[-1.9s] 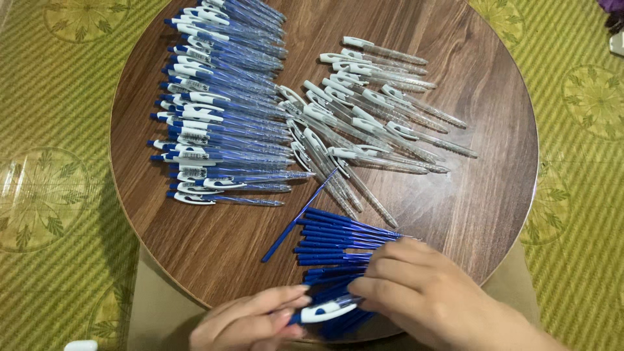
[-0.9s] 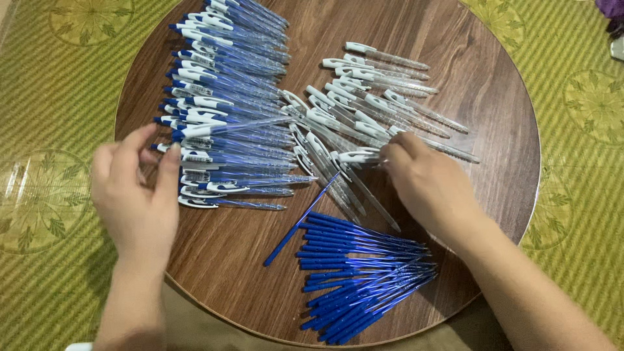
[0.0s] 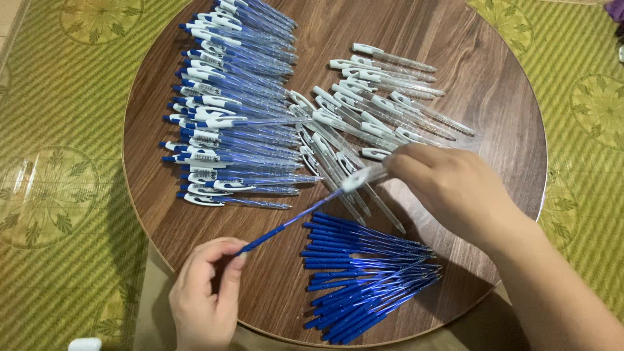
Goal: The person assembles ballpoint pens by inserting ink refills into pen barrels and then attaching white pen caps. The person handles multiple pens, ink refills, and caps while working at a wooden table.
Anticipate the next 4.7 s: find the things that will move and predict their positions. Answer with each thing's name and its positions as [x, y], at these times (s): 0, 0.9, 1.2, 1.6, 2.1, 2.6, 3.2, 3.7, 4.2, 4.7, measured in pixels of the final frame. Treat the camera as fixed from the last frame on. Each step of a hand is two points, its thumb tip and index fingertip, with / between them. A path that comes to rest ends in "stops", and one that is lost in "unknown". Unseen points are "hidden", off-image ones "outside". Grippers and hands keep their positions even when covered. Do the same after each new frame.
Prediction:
clear pen barrel with white clip: [375, 174] [319, 247] [209, 117] [230, 106] hidden hidden hidden hidden hidden hidden
clear pen barrel with white clip: [374, 197] [374, 197] [374, 197] [374, 197] [374, 197] [374, 197] [440, 201] [442, 234] [444, 236] [430, 231]
blue ink refill: hidden hidden hidden hidden hidden hidden hidden [361, 231] [361, 231] [347, 233]
left hand: [239, 255]/[238, 248] [264, 246]/[269, 255] [139, 120]/[149, 139] [157, 103]/[167, 105] [154, 114]/[166, 111] [255, 206]/[254, 188] [315, 241]/[317, 206] [310, 254]/[302, 220] [309, 253]/[303, 221] [295, 240]/[295, 228]
right hand: [405, 181]/[397, 168] [337, 259]/[334, 240] [333, 147]/[330, 131] [298, 121]/[300, 116] [331, 169]/[346, 152] [364, 183]/[369, 174] [454, 214]/[452, 203] [472, 237]/[457, 227] [486, 239]/[461, 227] [456, 231]/[441, 225]

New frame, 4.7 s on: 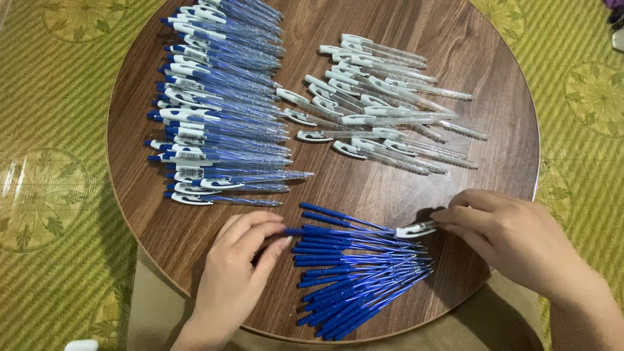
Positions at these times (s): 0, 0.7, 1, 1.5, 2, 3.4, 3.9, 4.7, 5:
clear pen barrel with white clip: [424, 228] [323, 261] [219, 139] [246, 94] [246, 94] [246, 94] [246, 94] hidden hidden
clear pen barrel with white clip: [343, 135] [343, 135] [337, 137] [386, 165] [438, 236] [331, 231] [235, 140] hidden hidden
blue ink refill: [347, 218] [347, 218] [347, 218] [347, 218] [361, 222] [276, 236] hidden hidden hidden
left hand: [285, 241]/[286, 229] [273, 258]/[282, 275] [148, 161]/[162, 169] [181, 168]/[173, 151] [304, 242]/[302, 207] [270, 236]/[273, 235] [184, 129]/[193, 141] [131, 91]/[140, 101] [130, 98]/[148, 107]
right hand: [451, 227]/[436, 221] [361, 267]/[341, 245] [365, 147]/[351, 132] [398, 164]/[398, 158] [470, 245]/[453, 230] [349, 239]/[336, 230] [322, 140]/[299, 111] [265, 83]/[266, 81] [323, 124]/[324, 116]

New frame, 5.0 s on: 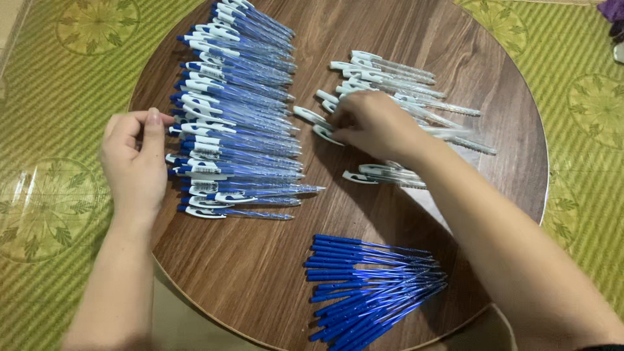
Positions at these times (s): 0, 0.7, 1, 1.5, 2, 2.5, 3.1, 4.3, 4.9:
clear pen barrel with white clip: hidden [389, 157] [428, 171] [460, 250] [447, 247] [358, 260] [267, 218] [257, 211] [257, 211]
blue ink refill: hidden [375, 240] [375, 240] [375, 240] [371, 238] [314, 264] hidden hidden hidden
clear pen barrel with white clip: [388, 181] [388, 181] [388, 181] [388, 181] [388, 181] [388, 181] [368, 179] [449, 245] [344, 250]
blue ink refill: hidden hidden hidden hidden hidden hidden [373, 247] [371, 243] [294, 255]
left hand: [154, 112]/[169, 120] [294, 265]/[299, 248] [309, 273]/[309, 233] [319, 269]/[312, 225] [321, 270]/[320, 227] [301, 270]/[302, 262] [203, 242]/[207, 242] [315, 271]/[321, 237] [271, 263]/[258, 259]
right hand: [336, 137]/[337, 128] [402, 158]/[406, 157] [432, 180]/[427, 167] [483, 261]/[462, 244] [464, 256]/[443, 245] [374, 270]/[355, 253] [373, 195]/[374, 183] [468, 252]/[463, 241] [365, 252]/[354, 244]

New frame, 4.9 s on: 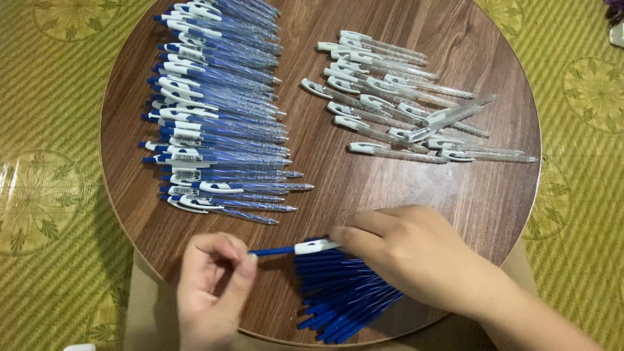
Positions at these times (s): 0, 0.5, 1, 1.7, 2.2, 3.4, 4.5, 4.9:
clear pen barrel with white clip: [327, 245] [280, 262] [272, 267] [222, 220] [211, 232] stops
clear pen barrel with white clip: [485, 157] [485, 157] [485, 157] [475, 156] [447, 231] [335, 248] [228, 233] [226, 225]
blue ink refill: hidden hidden hidden [361, 239] [361, 239] [292, 256] hidden hidden
left hand: [251, 260]/[236, 256] [239, 264]/[246, 264] [231, 281]/[231, 285] [156, 226]/[150, 229] [232, 261]/[230, 238] [277, 274]/[279, 249] [153, 227]/[166, 236] [177, 222]/[198, 246]
right hand: [350, 247]/[338, 238] [298, 262]/[295, 254] [282, 255]/[278, 246] [486, 172]/[483, 151] [491, 248]/[466, 227] [360, 245]/[342, 233] [241, 237]/[232, 237] [235, 226]/[252, 229]

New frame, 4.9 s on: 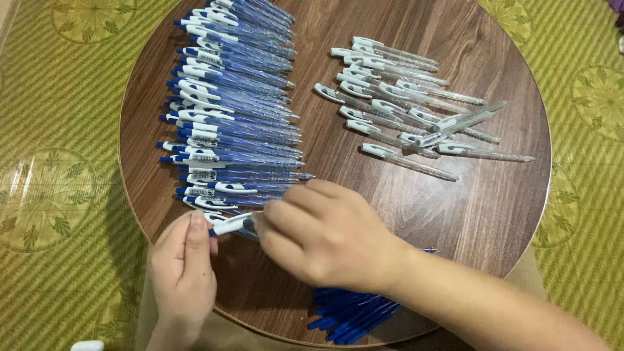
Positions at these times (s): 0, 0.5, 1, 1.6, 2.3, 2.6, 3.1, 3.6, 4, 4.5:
clear pen barrel with white clip: [229, 225] [229, 225] [229, 225] [258, 236] [252, 216] stops
clear pen barrel with white clip: [244, 222] [255, 245] [233, 209] [247, 220] [234, 213] stops
clear pen barrel with white clip: [409, 163] [409, 163] [409, 163] [396, 159] [470, 223] [462, 246] [404, 231] [304, 260] [251, 268] [239, 231]
blue ink refill: hidden hidden hidden [373, 249] [373, 249] [371, 247] [343, 241] hidden hidden hidden
left hand: [195, 219]/[214, 243] [200, 249]/[206, 254] [158, 202]/[174, 215] [248, 252]/[246, 216] [287, 262]/[289, 233] [313, 284]/[309, 239] [316, 287]/[319, 242] [266, 264]/[266, 260] [209, 267]/[224, 280] [174, 232]/[170, 233]
right hand: [255, 223]/[270, 227] [269, 243]/[271, 261] [302, 225]/[268, 196] [400, 175]/[402, 161] [492, 234]/[490, 222] [488, 258]/[484, 246] [436, 243]/[421, 234] [319, 268]/[324, 255] [267, 288]/[280, 278] [490, 138]/[468, 137]

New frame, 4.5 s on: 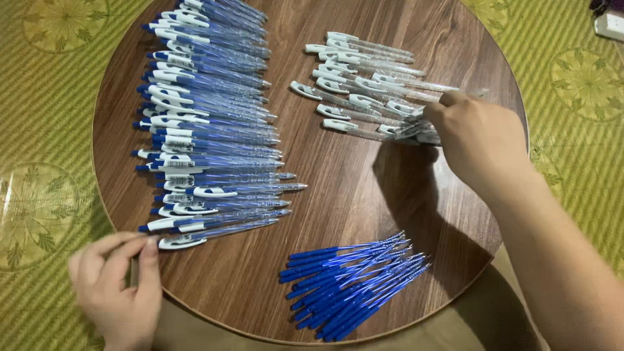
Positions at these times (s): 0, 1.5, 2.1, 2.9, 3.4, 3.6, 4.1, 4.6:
clear pen barrel with white clip: [216, 233] [230, 229] stops
clear pen barrel with white clip: [421, 127] [439, 234] [436, 230] [331, 303] [321, 297] [327, 293] [333, 294] [241, 234]
left hand: [150, 239]/[146, 240] [296, 302]/[295, 296] [294, 300]/[297, 296] [293, 304]/[290, 320] [278, 310]/[278, 309] [283, 311]/[280, 309] [293, 312]/[289, 309] [173, 252]/[181, 253]
right hand: [462, 125]/[442, 125] [458, 244]/[434, 228] [460, 236]/[431, 222] [350, 298]/[343, 288] [340, 298]/[328, 278] [342, 298]/[330, 284] [346, 300]/[331, 291] [437, 162]/[436, 143]

